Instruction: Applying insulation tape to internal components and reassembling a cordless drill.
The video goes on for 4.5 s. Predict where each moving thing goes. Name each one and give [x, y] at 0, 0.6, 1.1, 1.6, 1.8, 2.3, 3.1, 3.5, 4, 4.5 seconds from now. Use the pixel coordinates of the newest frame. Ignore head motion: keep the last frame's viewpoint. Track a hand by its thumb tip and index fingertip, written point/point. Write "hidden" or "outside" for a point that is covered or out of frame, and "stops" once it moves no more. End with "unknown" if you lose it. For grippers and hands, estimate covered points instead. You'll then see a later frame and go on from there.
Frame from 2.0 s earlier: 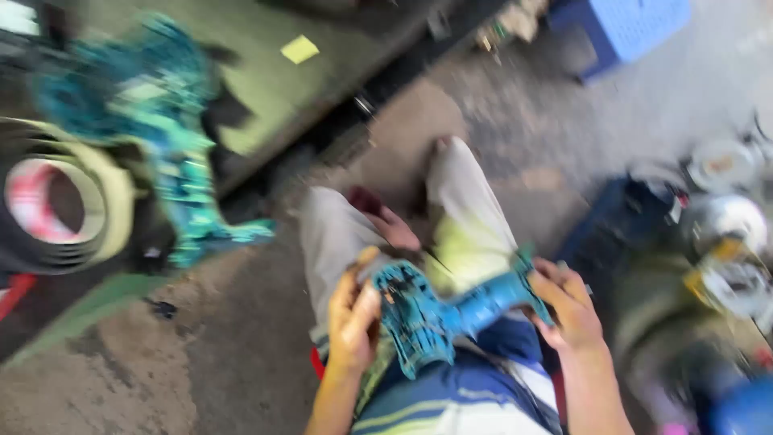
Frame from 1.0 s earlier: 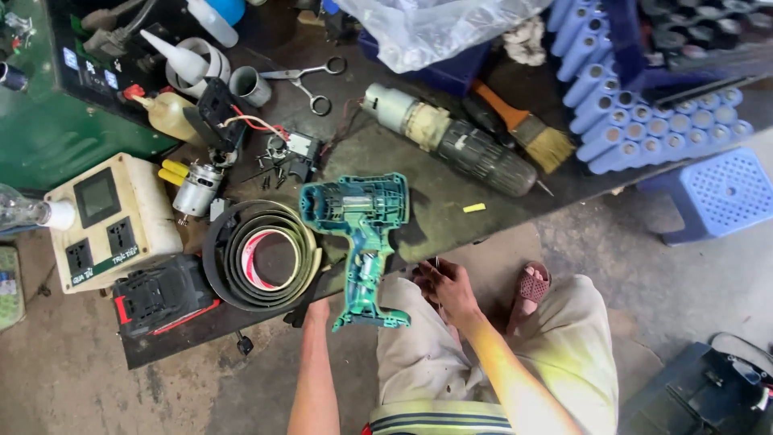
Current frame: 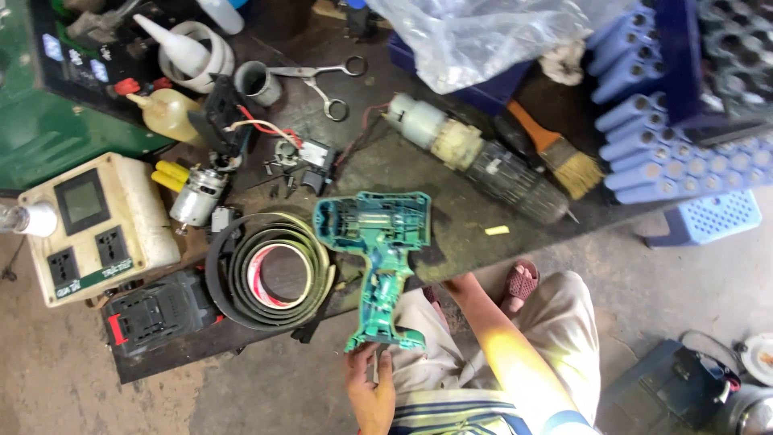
roll of black foam tape with yellow backing: [274, 273] [274, 273] [247, 292] [330, 391] [323, 427] [386, 422] outside [452, 420] [460, 406] outside
left hand: [388, 358]/[381, 343] [338, 343]/[338, 332] [289, 310]/[286, 279] outside/[335, 403] outside outside/[364, 431] outside outside/[460, 422] outside/[473, 403] outside/[459, 411]
right hand: [447, 269]/[445, 256] [471, 300]/[473, 295] [443, 298]/[442, 287] [452, 263]/[452, 252] [450, 262]/[450, 249] [438, 266]/[437, 252] outside/[473, 411] outside/[468, 413] [480, 411]/[478, 398] [469, 434]/[468, 423]

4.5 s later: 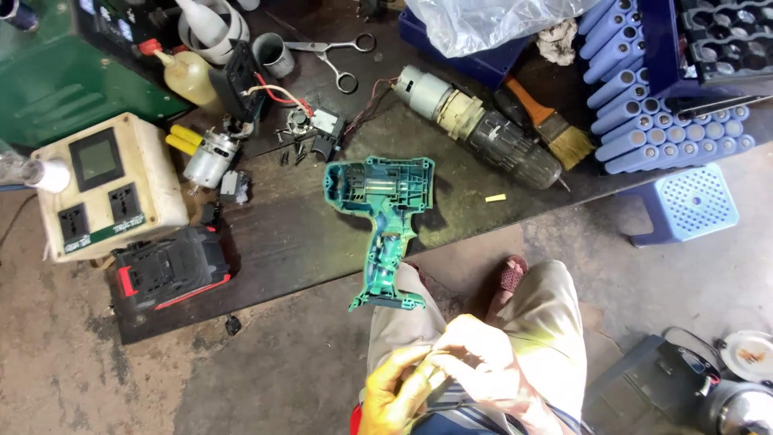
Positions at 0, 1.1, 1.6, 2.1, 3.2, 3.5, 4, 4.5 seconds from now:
roll of black foam tape with yellow backing: [432, 377] [436, 364] [469, 361] [519, 356] [650, 357] [377, 277] [408, 233] [400, 198]
left hand: [431, 376]/[431, 352] [405, 349]/[415, 353] unknown
right hand: [438, 363]/[438, 351] [483, 266]/[481, 258] [732, 247]/[741, 227] outside [322, 45]/[316, 30] [357, 36]/[361, 42] [388, 146]/[393, 110] [379, 162]/[398, 122]

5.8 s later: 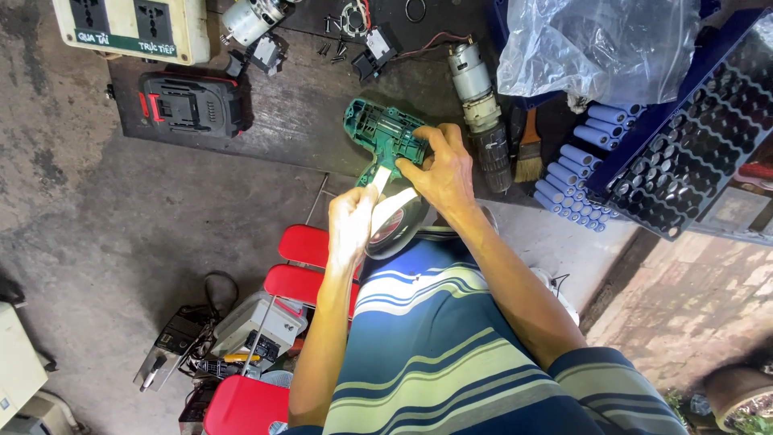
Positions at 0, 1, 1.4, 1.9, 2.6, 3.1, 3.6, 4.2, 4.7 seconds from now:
roll of black foam tape with yellow backing: [393, 221] [377, 245] [377, 255] [376, 252] [369, 253] [392, 267] [379, 279] [391, 263] [358, 252]
metal scissors: [415, 8] [415, 8] [415, 8] outside outside [394, 247] [384, 260] [374, 259] [402, 262]
left hand: [372, 190]/[384, 203] [360, 234]/[365, 226] [356, 237]/[363, 230] [357, 237]/[365, 230] [355, 243]/[362, 232] [390, 253]/[392, 239] [369, 251]/[379, 250] [366, 248]/[374, 245] [344, 230]/[353, 230]
right hand: [401, 165]/[416, 135] [446, 4]/outside outside [452, 2]/outside outside [415, 258]/[413, 250] [417, 262]/[410, 264] [402, 295]/[394, 299] [413, 309]/[424, 291]

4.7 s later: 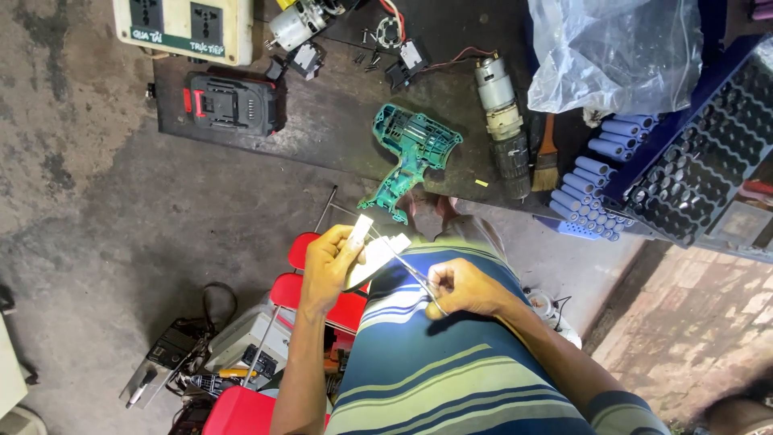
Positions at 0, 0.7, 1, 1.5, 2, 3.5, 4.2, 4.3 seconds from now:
roll of black foam tape with yellow backing: [374, 261] [386, 269] [386, 269] [390, 269] [389, 264] [387, 286] [374, 281] [394, 289]
metal scissors: [413, 273] [404, 263] [403, 260] [401, 258] [402, 256] [402, 279] [484, 217] [485, 225]
small square of yellow-backed foam tape: hidden hidden hidden hidden hidden hidden [349, 254] [381, 260]
left hand: [362, 239]/[369, 240] [375, 251]/[383, 256] [376, 248]/[382, 256] [379, 247]/[382, 258] [379, 244]/[382, 255] [378, 267]/[381, 251] [351, 271]/[353, 248] [376, 279]/[381, 254]
right hand: [425, 319]/[435, 301] [420, 312]/[436, 297] [420, 306]/[435, 297] [418, 304]/[436, 296] [417, 301]/[435, 293] [420, 321]/[440, 312] [466, 259]/[472, 259] [459, 265]/[459, 261]

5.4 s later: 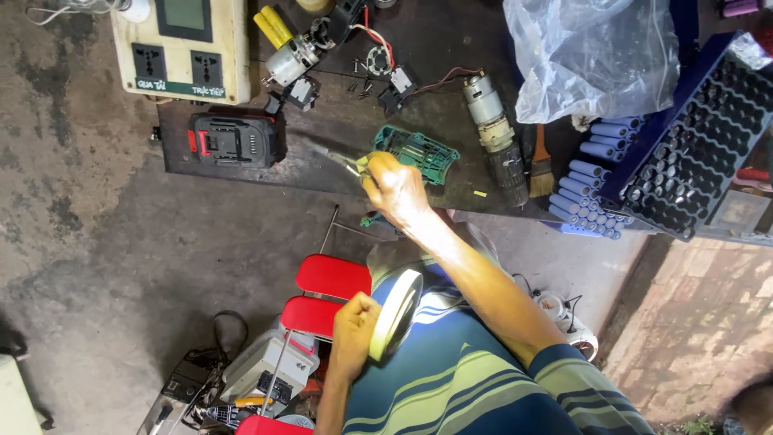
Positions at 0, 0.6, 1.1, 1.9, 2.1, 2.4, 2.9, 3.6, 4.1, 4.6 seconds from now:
roll of black foam tape with yellow backing: [396, 314] [412, 313] [409, 315] [376, 288] [387, 294] [384, 294] [363, 265] [347, 243] [365, 306] [665, 88]
metal scissors: [345, 162] [383, 262] [380, 269] [420, 279] [413, 271] [409, 268] [386, 236] [385, 214] [462, 266] [538, 336]
left hand: [380, 307]/[383, 316] [392, 272]/[394, 272] [389, 275]/[402, 288] [370, 260]/[381, 253] [382, 260]/[392, 254] [379, 258]/[390, 257] [360, 227]/[370, 226] [335, 205]/[342, 210] [387, 329]/[377, 300] [684, 193]/[762, 144]
right hand: [367, 173]/[375, 180] [411, 289]/[415, 280] [413, 292]/[420, 282] [438, 328]/[454, 305] [430, 322]/[451, 302] [426, 317]/[447, 302] [402, 284]/[423, 275] [394, 260]/[412, 255] [460, 306]/[481, 308] [522, 366]/[529, 378]

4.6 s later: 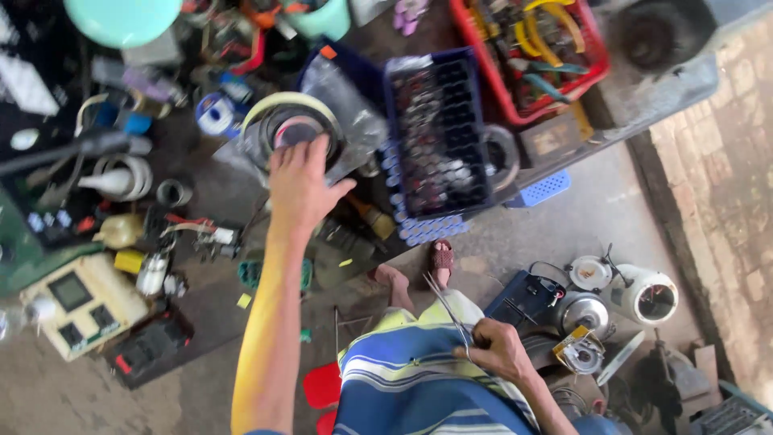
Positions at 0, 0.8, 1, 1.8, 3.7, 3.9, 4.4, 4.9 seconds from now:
roll of black foam tape with yellow backing: [292, 137] [224, 213] stops
small square of black foam tape: hidden hidden hidden hidden [134, 403] [146, 405] [176, 411] [210, 416]
metal tweezers: hidden hidden hidden hidden hidden hidden [199, 418] outside
left hand: [348, 183]/[321, 135] [393, 371]/[380, 364] [389, 387]/[377, 383] outside/[201, 434] unknown
right hand: [456, 351]/[479, 350] [440, 120]/[448, 92] [417, 122]/[418, 108] [417, 332]/[419, 329] unknown

